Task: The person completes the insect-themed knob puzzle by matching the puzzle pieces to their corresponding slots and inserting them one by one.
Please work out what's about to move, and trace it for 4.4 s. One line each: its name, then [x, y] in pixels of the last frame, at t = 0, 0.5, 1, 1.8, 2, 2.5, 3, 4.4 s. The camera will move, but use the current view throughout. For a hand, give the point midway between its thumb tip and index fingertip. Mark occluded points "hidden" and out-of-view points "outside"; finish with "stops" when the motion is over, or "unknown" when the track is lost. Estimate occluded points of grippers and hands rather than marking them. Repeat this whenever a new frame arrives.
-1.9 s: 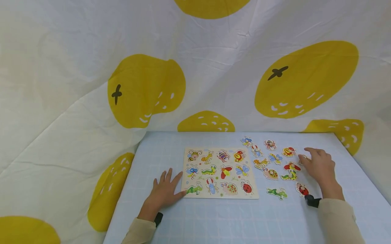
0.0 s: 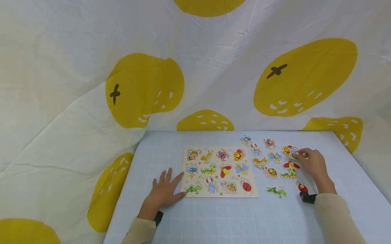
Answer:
blue-winged striped bee puzzle piece: [294, 155] [275, 152] [254, 149] [234, 147] [226, 147] [210, 149] [195, 152] [191, 155]
right hand: [299, 155] [278, 150] [256, 149] [233, 148] [226, 148] [210, 150] [196, 152] [191, 156]

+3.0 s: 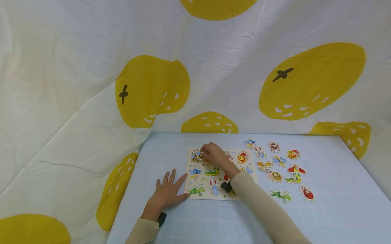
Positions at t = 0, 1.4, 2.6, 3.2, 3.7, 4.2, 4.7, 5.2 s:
right hand: [200, 154] [195, 157] [197, 154] [211, 152] [228, 154] [250, 157] [266, 158] [265, 162]

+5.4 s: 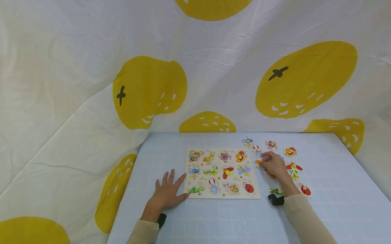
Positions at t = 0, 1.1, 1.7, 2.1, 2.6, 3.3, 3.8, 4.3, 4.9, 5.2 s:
orange ant puzzle piece: [260, 163] [257, 161] [242, 157] [232, 156] [219, 155] [208, 158] stops
right hand: [262, 160] [258, 158] [244, 153] [233, 152] [220, 151] [207, 155] stops

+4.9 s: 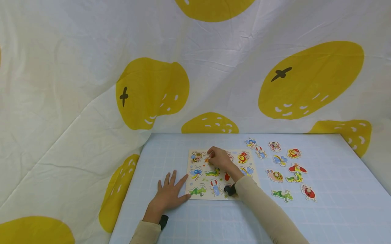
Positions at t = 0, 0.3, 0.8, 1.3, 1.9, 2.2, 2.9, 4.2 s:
right hand: [207, 158] [208, 157] [214, 154] [224, 151] [244, 147] [254, 144] [275, 140] [277, 145]

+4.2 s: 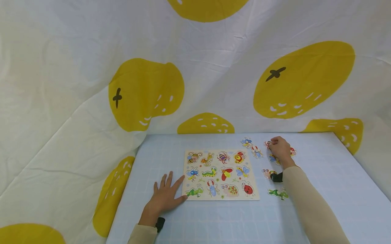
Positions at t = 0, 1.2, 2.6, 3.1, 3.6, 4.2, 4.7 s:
striped spider puzzle piece: [269, 145] [267, 144] [240, 149] [233, 152] [223, 157] stops
right hand: [272, 144] [269, 142] [241, 147] [232, 150] [226, 153] [223, 155] [222, 155]

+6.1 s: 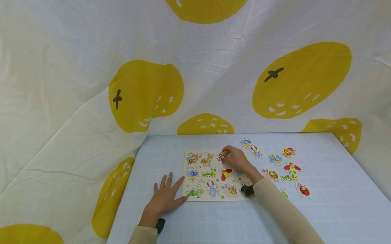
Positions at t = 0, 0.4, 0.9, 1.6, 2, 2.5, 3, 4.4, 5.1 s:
red and yellow bug puzzle piece: [288, 152] [288, 152] [288, 152] [288, 152] [288, 152] [288, 152] [288, 152] [285, 152] [273, 155]
right hand: [222, 155] [229, 154] [238, 154] [258, 151] [274, 150] [289, 147] [293, 148] [291, 150] [277, 151]

